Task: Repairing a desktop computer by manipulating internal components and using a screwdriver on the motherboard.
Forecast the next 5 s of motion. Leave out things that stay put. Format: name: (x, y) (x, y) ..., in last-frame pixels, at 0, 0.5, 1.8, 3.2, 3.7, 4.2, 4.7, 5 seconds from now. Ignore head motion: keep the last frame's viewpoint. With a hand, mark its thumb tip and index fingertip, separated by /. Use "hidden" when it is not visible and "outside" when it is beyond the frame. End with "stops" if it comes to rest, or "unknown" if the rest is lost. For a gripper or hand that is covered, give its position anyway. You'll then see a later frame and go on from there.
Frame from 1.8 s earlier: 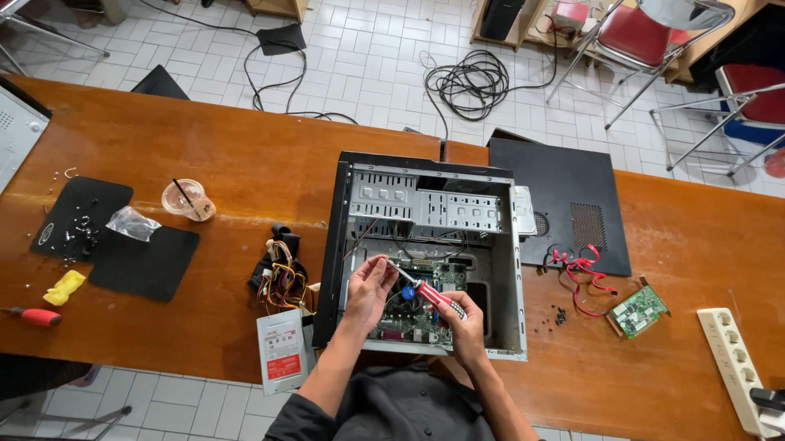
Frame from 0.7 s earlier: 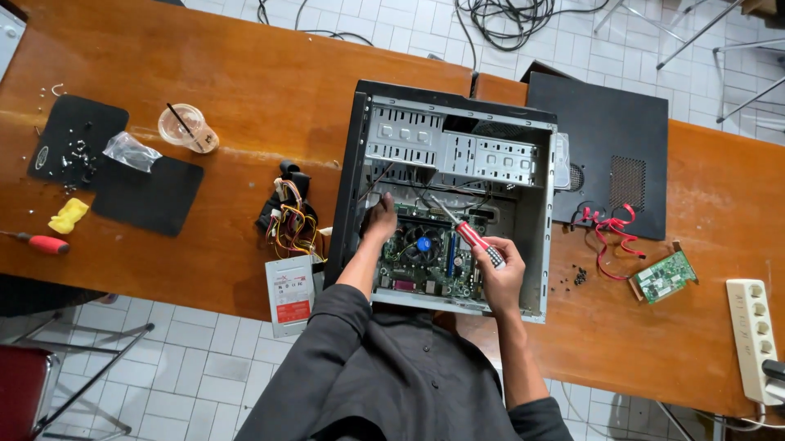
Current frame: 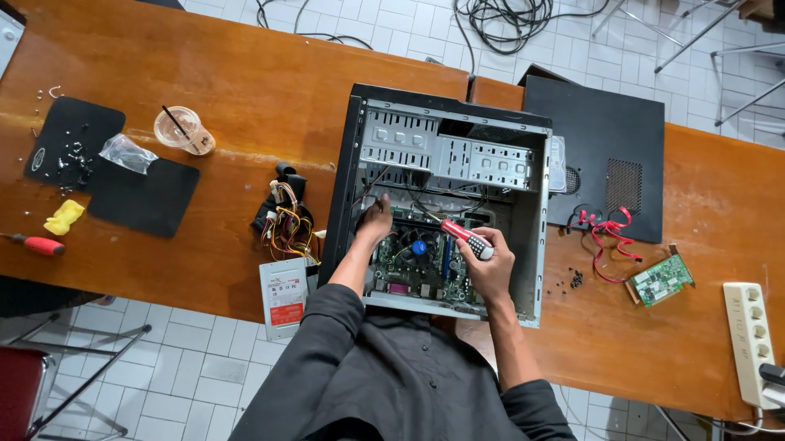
red-handled screwdriver with checkered cap: (456, 232) (457, 230) (397, 196) stops
left hand: (387, 195)/(387, 211) (408, 230)/(385, 220) (411, 270)/(406, 246) (406, 269)/(405, 244) (405, 270)/(405, 243) (407, 273)/(406, 245) stops
right hand: (456, 240)/(472, 230) (458, 234)/(472, 226) (387, 201)/(403, 187) (384, 187)/(396, 179) (389, 182)/(413, 184) (391, 183)/(408, 180) (395, 187)/(417, 184) (394, 207)/(398, 186)

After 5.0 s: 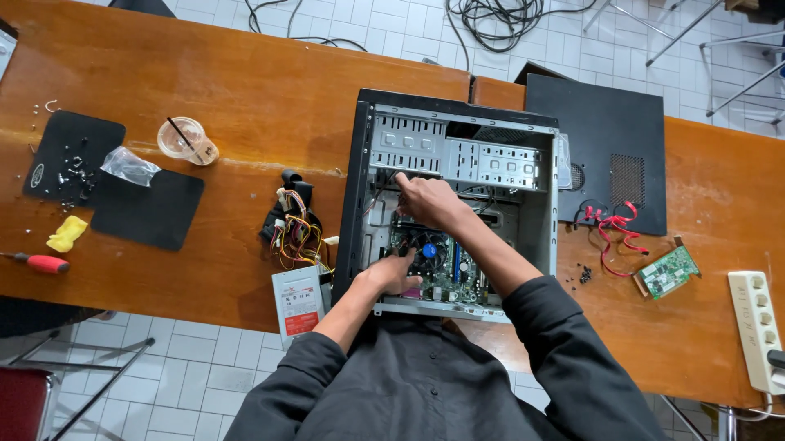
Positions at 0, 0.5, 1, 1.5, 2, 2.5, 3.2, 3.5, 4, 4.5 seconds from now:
red-handled screwdriver with checkered cap: (404, 200) (390, 211) (391, 211) (395, 214) (399, 218) stops
left hand: (421, 278)/(414, 250) (405, 226)/(383, 202) (404, 213)/(396, 204) (404, 216)/(400, 207) (406, 218)/(401, 205) (414, 218)/(405, 200) (415, 219)/(404, 200) (407, 214)/(402, 203) (409, 216)/(396, 202) (415, 215)/(404, 192)
right hand: (402, 211)/(405, 191) (386, 216)/(394, 195) (398, 218)/(388, 196) (407, 209)/(412, 201) (400, 210)/(411, 206) (408, 216)/(408, 207) (405, 210)/(410, 205) (392, 207)/(414, 204) (401, 209)/(412, 204) (412, 210)/(414, 199)

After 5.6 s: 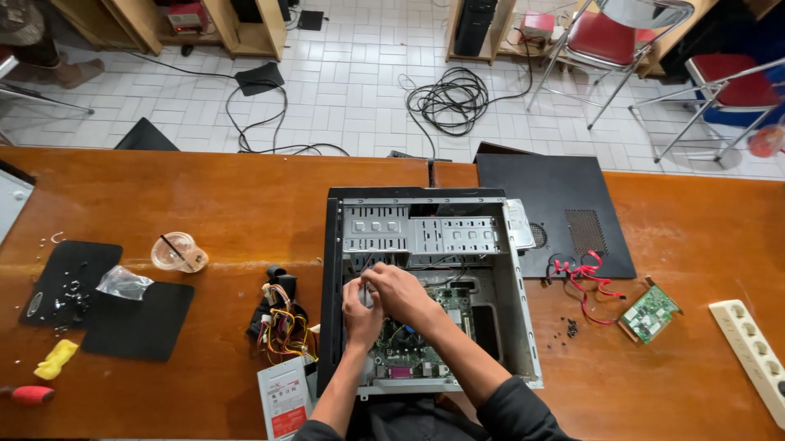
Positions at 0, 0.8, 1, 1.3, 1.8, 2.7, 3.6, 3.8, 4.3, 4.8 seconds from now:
red-handled screwdriver with checkered cap: (367, 292) (368, 293) (369, 293) (367, 296) (367, 279) (367, 274) (370, 273) (371, 272) hidden hidden
left hand: (375, 286)/(370, 282) (378, 295)/(374, 284) (384, 298)/(371, 280) (382, 300)/(372, 286) (361, 317)/(359, 293) (343, 313)/(322, 279) stops

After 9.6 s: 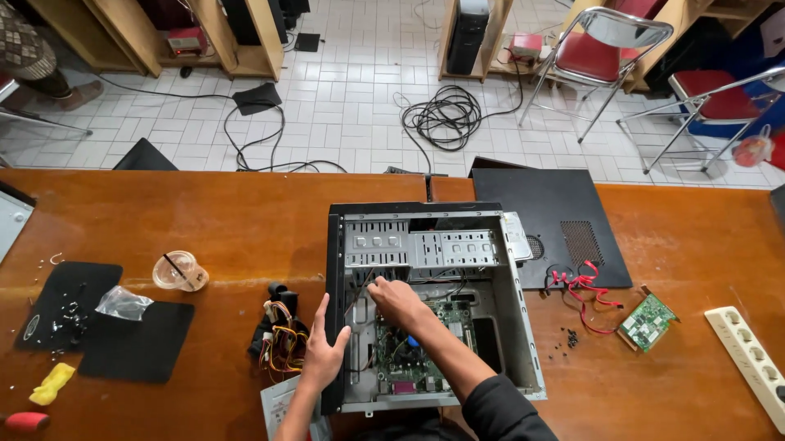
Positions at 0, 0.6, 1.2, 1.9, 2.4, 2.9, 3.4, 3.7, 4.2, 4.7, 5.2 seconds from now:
red-handled screwdriver with checkered cap: (373, 289) (478, 314) (625, 349) (602, 385) (599, 380) (595, 380) (595, 380) (595, 380) (595, 380) (595, 380) hidden
small screw: hidden hidden hidden hidden hidden hidden hidden hidden (585, 330) (570, 338) (567, 360)
left hand: (347, 328)/(326, 294) (345, 327)/(325, 293) (351, 331)/(342, 302) (442, 355)/(437, 329) (449, 343)/(440, 326) (449, 338)/(442, 324) (449, 339)/(442, 325) (450, 339)/(443, 325) (450, 336)/(443, 324) (527, 345)/(532, 336) (569, 357)/(577, 362)
right hand: (381, 302)/(376, 295) (384, 297)/(371, 289) (575, 339)/(581, 337) (565, 397)/(570, 386) (575, 366)/(578, 362) (567, 353)/(569, 349) (584, 343)/(589, 341) (580, 329)/(585, 329) (587, 328)/(588, 330) (569, 325)/(587, 314) (557, 364)/(587, 335)

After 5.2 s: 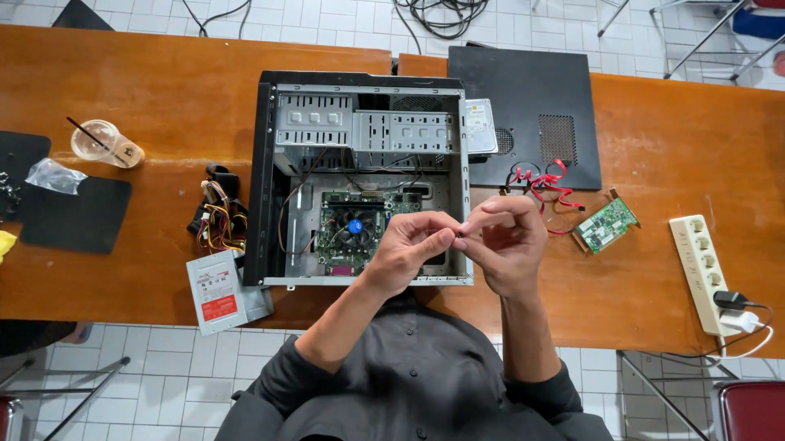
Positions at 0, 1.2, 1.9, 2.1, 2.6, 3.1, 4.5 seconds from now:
red-handled screwdriver with checkered cap: hidden hidden (501, 278) (527, 267) (438, 239) stops
small screw: (457, 235) (446, 221) (364, 212) (378, 211) (386, 217) stops
left hand: (457, 231)/(466, 237) (443, 224)/(444, 223) (357, 207)/(361, 209) (373, 207)/(374, 206) (387, 216)/(388, 214) (387, 218)/(389, 215) (382, 220)/(384, 219)
right hand: (449, 241)/(484, 210) (453, 234)/(464, 207) (501, 291)/(509, 278) (522, 277)/(533, 266) (443, 251)/(454, 235) (449, 250)/(455, 237) (451, 247)/(454, 240)

